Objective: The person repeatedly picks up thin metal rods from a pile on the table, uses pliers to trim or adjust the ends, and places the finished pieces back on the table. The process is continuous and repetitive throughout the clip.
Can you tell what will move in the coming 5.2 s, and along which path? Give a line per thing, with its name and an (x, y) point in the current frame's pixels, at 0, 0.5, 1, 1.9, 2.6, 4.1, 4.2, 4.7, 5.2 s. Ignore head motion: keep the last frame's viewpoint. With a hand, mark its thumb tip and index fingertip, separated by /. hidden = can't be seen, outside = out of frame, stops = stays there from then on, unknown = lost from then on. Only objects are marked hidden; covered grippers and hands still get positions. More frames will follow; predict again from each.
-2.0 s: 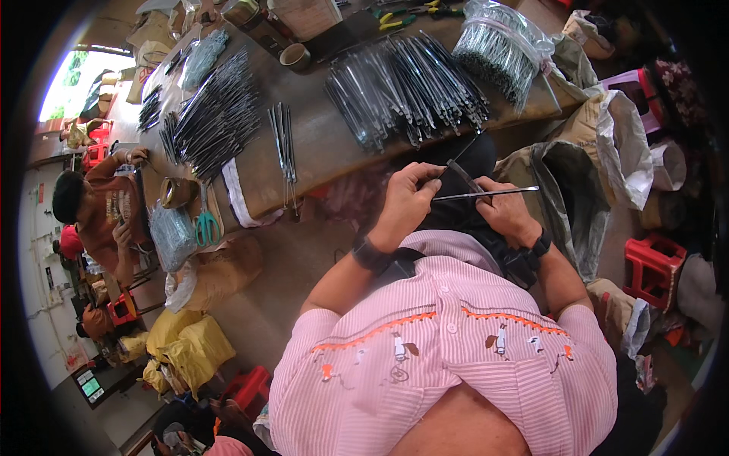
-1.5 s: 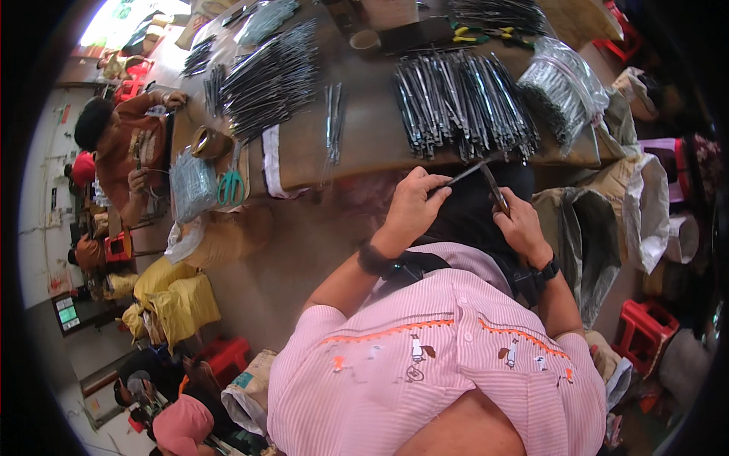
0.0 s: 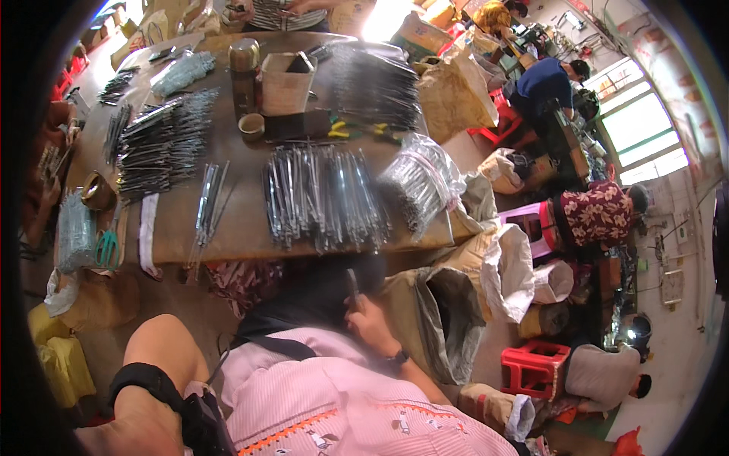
metal pliers with brown handles: (354, 290) (355, 288) (355, 286) (372, 277) (398, 277) (433, 243) (435, 242) (439, 240) (442, 239)
hinged metal rod: hidden hidden hidden hidden (267, 198) (271, 215) stops
right hand: (352, 313)/(347, 305) (351, 314)/(347, 304) (352, 311)/(348, 303) (367, 299)/(360, 288) (402, 278)/(399, 268) (416, 240)/(421, 237) (416, 240)/(423, 236) (421, 238)/(428, 236) (425, 237)/(433, 238)

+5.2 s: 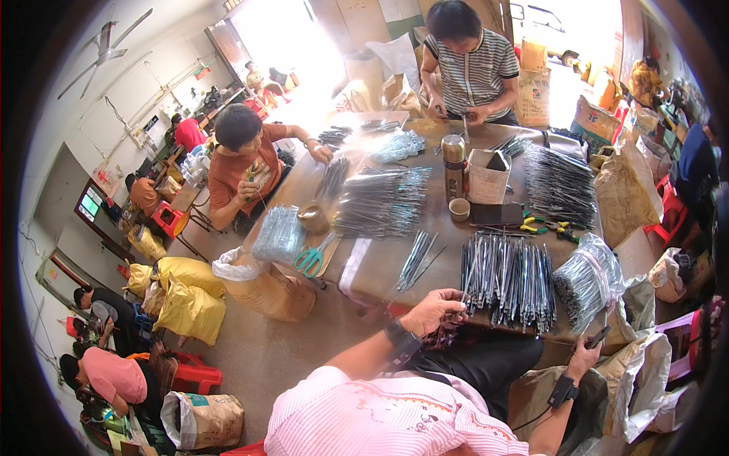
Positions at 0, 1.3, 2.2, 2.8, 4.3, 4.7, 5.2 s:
metal pliers with brown handles: (596, 340) (598, 343) (592, 341) (591, 336) (535, 319) (529, 321) (538, 324)
hinged metal rod: (465, 279) (462, 279) (462, 278) (463, 280) (476, 300) (477, 309) (487, 325)
thin silver wire: hidden hidden (605, 320) (596, 318) (517, 322) (514, 322) (509, 334)
left hand: (462, 306)/(467, 300) (458, 301)/(463, 296) (458, 301)/(461, 296) (460, 303)/(460, 300) (489, 332)/(490, 325) (488, 335)/(488, 331) (487, 352)/(493, 344)
right hand: (582, 336)/(589, 338) (583, 338)/(589, 338) (593, 331)/(590, 329) (603, 320)/(601, 319) (517, 318)/(521, 319) (509, 320)/(517, 313) (524, 319)/(529, 314)

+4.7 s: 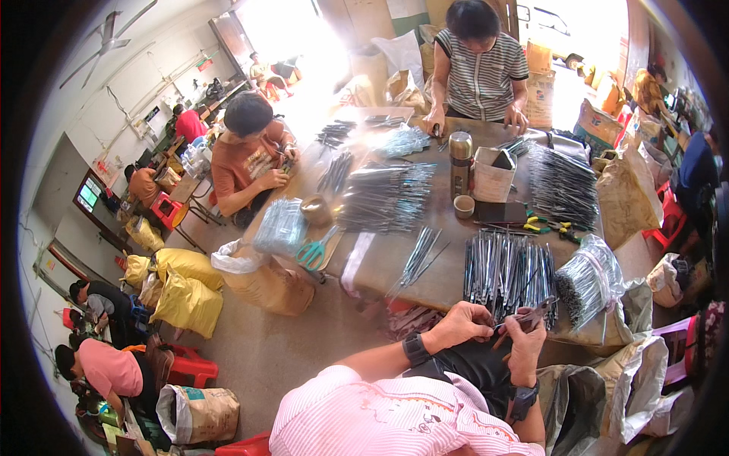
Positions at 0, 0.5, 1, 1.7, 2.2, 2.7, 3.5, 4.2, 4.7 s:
metal pliers with brown handles: (532, 318) (541, 322) (536, 326) (526, 326) (524, 325) (523, 331) (528, 337) (542, 359) (529, 362)
hinged metal rod: (481, 306) (491, 321) (501, 324) (498, 321) (485, 324) (490, 332) (503, 339) (500, 361) (507, 375)
thin silver wire: (517, 319) (512, 331) (512, 333) (507, 333) hidden hidden hidden (513, 326) (523, 328)
left hand: (491, 332)/(491, 327) (491, 348)/(496, 341) (490, 352)/(496, 346) (491, 351)/(497, 340) (494, 337)/(490, 335) (494, 341)/(495, 339) (501, 343)/(499, 342) (496, 336)/(498, 333) (498, 335)/(504, 329)
right hand: (513, 317)/(521, 311) (527, 317)/(532, 312) (522, 324)/(525, 319) (512, 324)/(517, 319) (506, 326)/(512, 321) (507, 331)/(512, 327) (513, 335)/(518, 330) (546, 350)/(535, 343) (514, 382)/(517, 355)

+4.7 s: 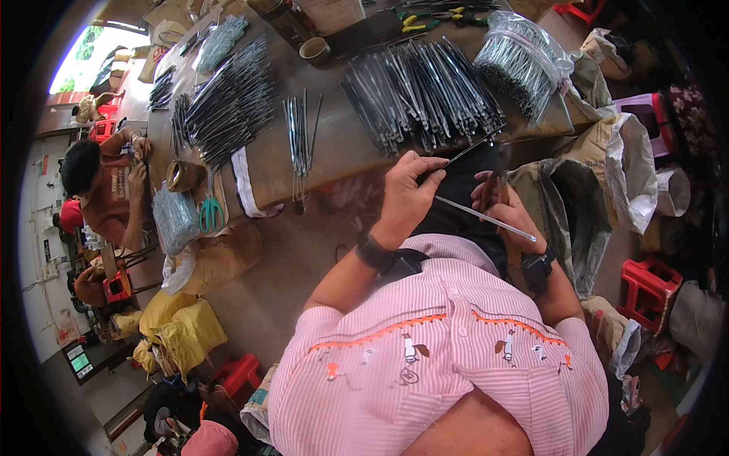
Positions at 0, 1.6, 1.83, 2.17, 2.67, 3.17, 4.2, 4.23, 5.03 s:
metal pliers with brown handles: (497, 182) (497, 153) (497, 152) (484, 169) (475, 175) (476, 172) (498, 161) (500, 160) (558, 151)
hinged metal rod: (478, 215) (488, 208) (489, 206) (483, 204) (485, 198) (450, 168) hidden hidden hidden
hinged metal rod: hidden hidden hidden hidden hidden hidden (358, 112) (360, 111) (343, 109)
left hand: (440, 173)/(444, 162) (450, 174)/(451, 162) (450, 175)/(453, 162) (443, 174)/(447, 159) (442, 173)/(447, 158) (443, 178)/(437, 156) (369, 128)/(355, 128) (373, 128)/(359, 128) (342, 134)/(350, 128)
right hand: (492, 214)/(478, 180) (464, 158)/(464, 154) (472, 162)/(468, 157) (480, 194)/(473, 167) (484, 189)/(479, 171) (481, 187)/(480, 178) (495, 182)/(488, 175) (497, 181)/(489, 174) (559, 160)/(549, 145)

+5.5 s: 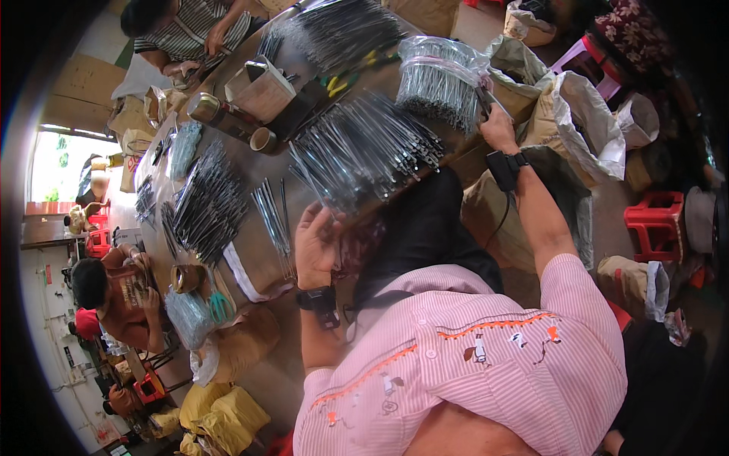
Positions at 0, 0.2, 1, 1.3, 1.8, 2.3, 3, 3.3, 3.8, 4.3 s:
metal pliers with brown handles: (485, 106) (494, 111) (498, 135) (463, 151) (459, 163) (444, 172) (429, 173) (433, 180) (450, 202) (442, 211)
hinged metal rod: (310, 185) (308, 190) (330, 200) (371, 192) (372, 209) (372, 206) (392, 205) (385, 224) (442, 235) (446, 230)
thin silver wire: hidden hidden (485, 139) (436, 182) (419, 196) (414, 192) (409, 214) (418, 190) stops
left hand: (322, 209)/(324, 200) (321, 221)/(318, 213) (336, 230)/(335, 216) (386, 228)/(382, 213) (400, 227)/(390, 216) (397, 225)/(392, 217) (400, 219)/(404, 211) (409, 216)/(403, 214) (408, 218)/(410, 206) (408, 218)/(409, 206)
right hand: (485, 118)/(488, 110) (492, 124)/(495, 118) (483, 134)/(482, 134) (447, 162)/(446, 156) (433, 178)/(435, 169) (418, 187)/(420, 175) (412, 190)/(411, 186) (416, 195)/(414, 194) (460, 243)/(440, 220) (455, 225)/(445, 210)

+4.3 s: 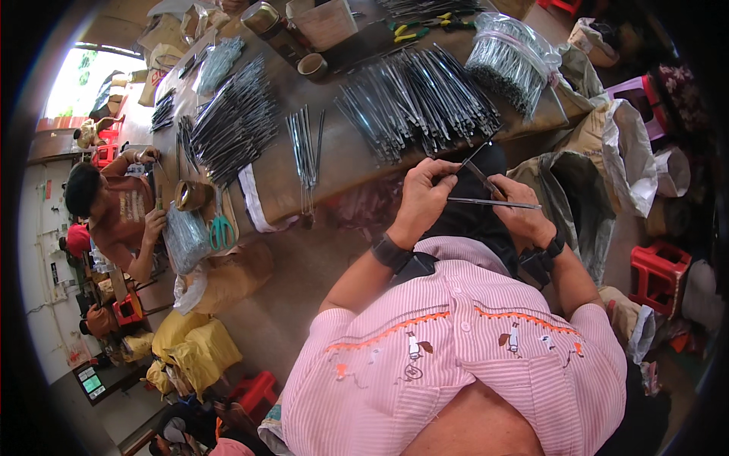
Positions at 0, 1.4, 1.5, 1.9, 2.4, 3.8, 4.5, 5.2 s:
metal pliers with brown handles: (486, 184) (498, 159) (498, 158) (502, 166) (550, 132) (554, 127) (512, 147) (499, 148)
hinged metal rod: (489, 203) (308, 137) hidden hidden hidden hidden hidden hidden
hinged metal rod: hidden hidden hidden hidden (353, 123) (400, 150) (439, 154) (452, 159)
thin silver wire: hidden hidden hidden hidden hidden (542, 130) (482, 158) (473, 168)
left hand: (454, 179)/(458, 168) (325, 155)/(313, 156) (352, 143)/(337, 142) (352, 132)/(353, 134) (348, 158)/(355, 147) (398, 180)/(399, 165) (458, 179)/(454, 168) (462, 200)/(465, 186)
right hand: (496, 201)/(489, 183) (498, 185)/(487, 172) (497, 186)/(486, 172) (501, 190)/(490, 179) (547, 132)/(542, 128) (541, 129)/(539, 129) (482, 157)/(485, 151) (481, 153)/(477, 143)

